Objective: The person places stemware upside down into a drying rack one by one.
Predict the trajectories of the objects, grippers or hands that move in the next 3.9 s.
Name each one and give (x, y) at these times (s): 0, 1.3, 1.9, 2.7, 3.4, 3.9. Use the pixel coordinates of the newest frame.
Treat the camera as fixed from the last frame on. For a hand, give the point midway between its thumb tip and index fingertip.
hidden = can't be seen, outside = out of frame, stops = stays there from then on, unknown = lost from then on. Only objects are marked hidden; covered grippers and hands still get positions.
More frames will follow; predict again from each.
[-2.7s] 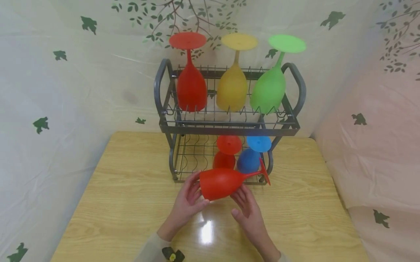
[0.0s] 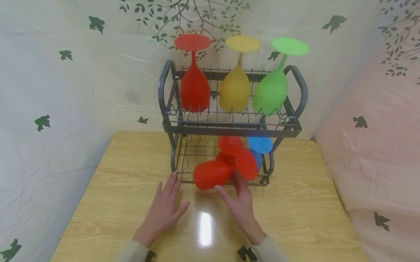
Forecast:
red plastic wine glass: (219, 172) (200, 161) (198, 161) (196, 159) stops
right hand: (223, 175) (203, 164) (201, 162) stops

